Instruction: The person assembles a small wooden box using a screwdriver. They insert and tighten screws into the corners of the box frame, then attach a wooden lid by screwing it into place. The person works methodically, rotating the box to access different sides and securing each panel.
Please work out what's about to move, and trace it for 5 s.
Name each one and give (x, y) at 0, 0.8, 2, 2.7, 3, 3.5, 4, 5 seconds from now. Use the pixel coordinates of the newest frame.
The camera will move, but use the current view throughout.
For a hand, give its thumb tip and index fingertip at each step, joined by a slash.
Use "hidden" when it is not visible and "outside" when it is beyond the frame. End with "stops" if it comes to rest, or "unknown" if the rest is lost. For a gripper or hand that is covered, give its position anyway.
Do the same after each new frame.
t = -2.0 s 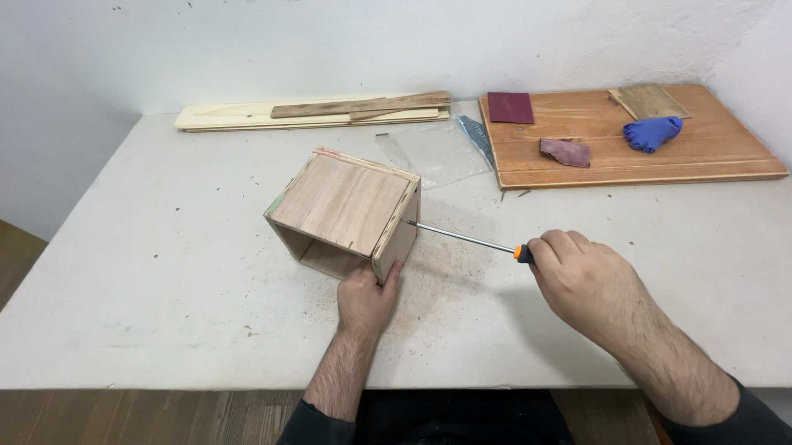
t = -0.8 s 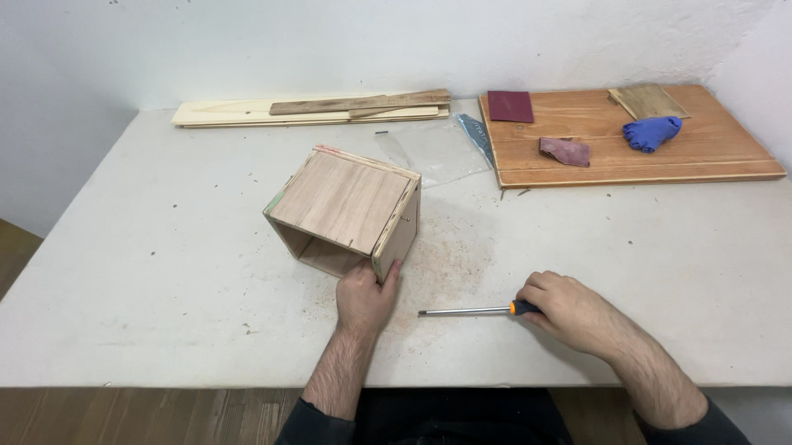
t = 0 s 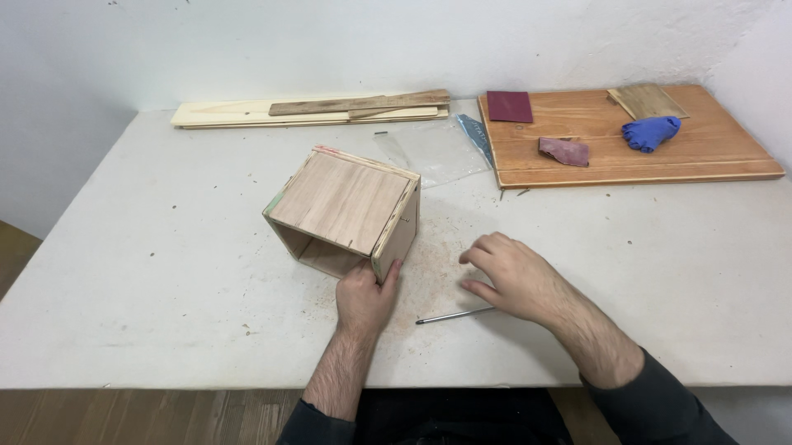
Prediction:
black and orange screwdriver: (485, 309) (485, 309) (493, 307) (515, 230) (506, 223) stops
small dark screw: (405, 220) (404, 220) (466, 192) stops
right hand: (463, 286)/(465, 264) (405, 221)/(406, 219) (536, 322)/(520, 294) (563, 250)/(549, 238) (547, 236)/(539, 225) (550, 236)/(543, 226) (549, 235)/(543, 224) (549, 235)/(534, 238)

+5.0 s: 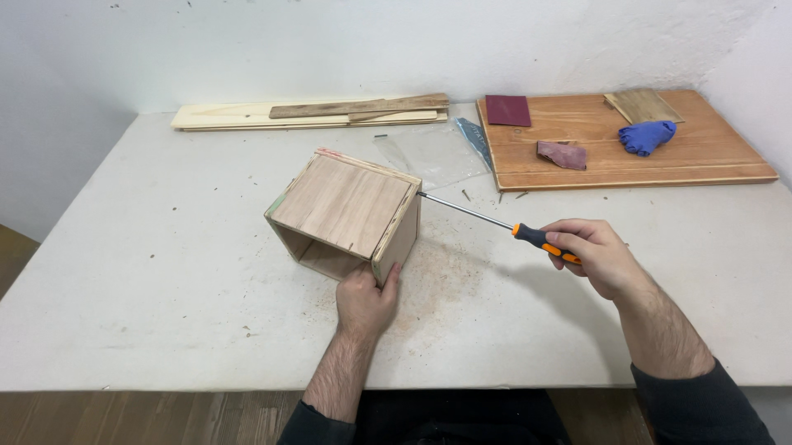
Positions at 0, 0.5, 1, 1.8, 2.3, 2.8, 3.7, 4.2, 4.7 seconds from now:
right hand: (549, 237)/(534, 240) (548, 241)/(531, 247) (546, 250)/(547, 232) (537, 242)/(543, 217) (547, 238)/(550, 215) (549, 238)/(549, 211) (543, 240)/(545, 218) (542, 238)/(542, 220) (549, 238)/(550, 214)

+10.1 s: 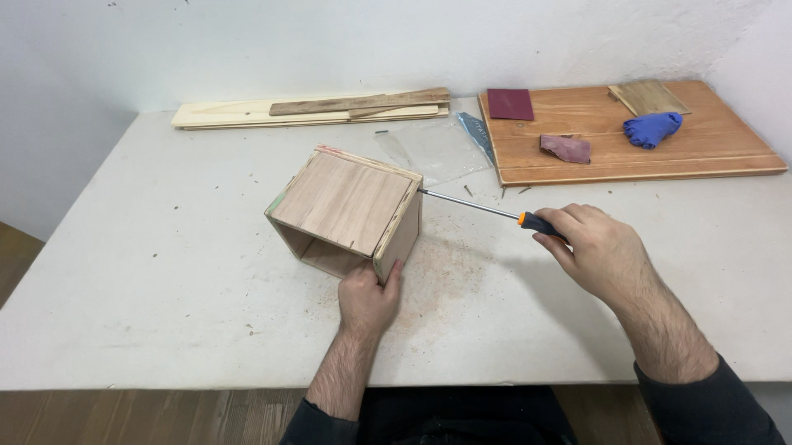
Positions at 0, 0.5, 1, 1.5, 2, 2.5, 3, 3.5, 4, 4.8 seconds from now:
black and orange screwdriver: (509, 215) (510, 215) (511, 214) (512, 214) (510, 215) (512, 215) (495, 280) stops
right hand: (540, 237)/(543, 217) (541, 236)/(545, 216) (544, 231)/(547, 215) (543, 230)/(548, 215) (542, 231)/(546, 215) (544, 233)/(549, 215) (520, 285)/(516, 272) (440, 210)/(440, 186) (414, 193)/(423, 190) (424, 195)/(428, 192)

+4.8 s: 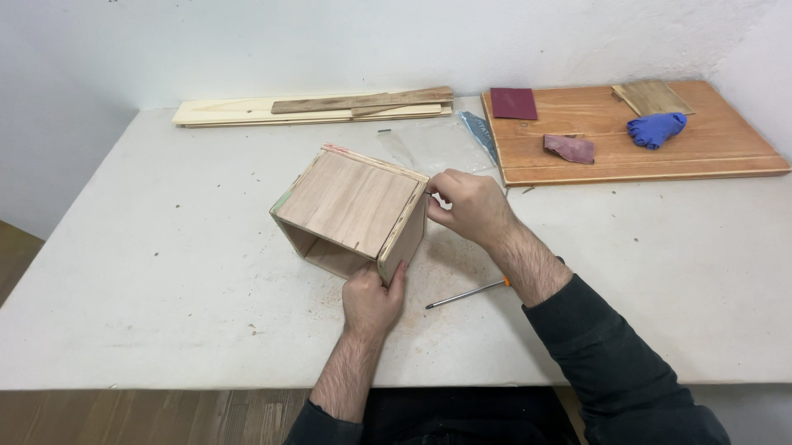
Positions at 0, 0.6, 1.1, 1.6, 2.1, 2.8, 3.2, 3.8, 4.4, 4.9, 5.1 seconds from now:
small plywood box: (351, 211) (352, 211) (351, 211) (351, 210) (351, 216) (366, 223) (365, 216) (353, 203) stops
small dark screw: (429, 193) (435, 193) (500, 193) (499, 201) stops
left hand: (402, 266)/(385, 276) (401, 266)/(385, 277) (402, 268)/(384, 278) (399, 268)/(384, 280) (398, 260)/(379, 263) (413, 221)/(400, 210) (409, 211)/(413, 208) (410, 197)/(404, 192) (417, 192)/(402, 198) stops
right hand: (428, 196)/(432, 193) (436, 194)/(437, 189) (503, 193)/(504, 187) (503, 255)/(502, 244) (529, 288)/(523, 268) (546, 299)/(539, 278) (547, 306)/(535, 290) (522, 295)/(518, 277) (524, 301)/(519, 287) stops

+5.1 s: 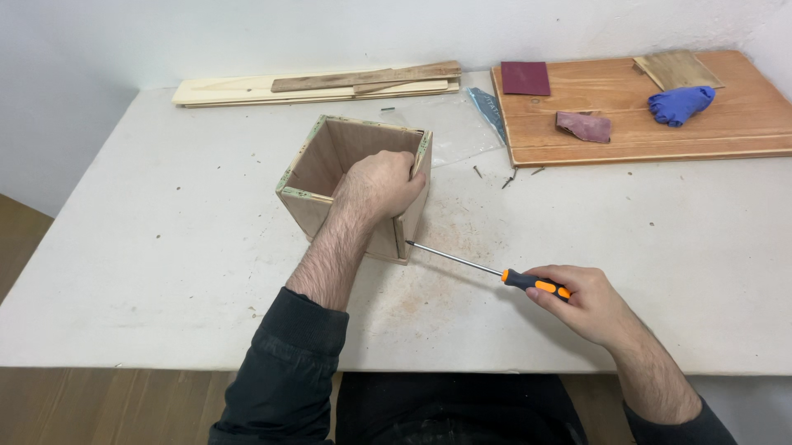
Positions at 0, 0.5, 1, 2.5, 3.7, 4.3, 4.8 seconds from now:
right hand: (531, 289)/(525, 276) (534, 283)/(525, 276) (534, 274)/(528, 263) (538, 287)/(538, 266) stops

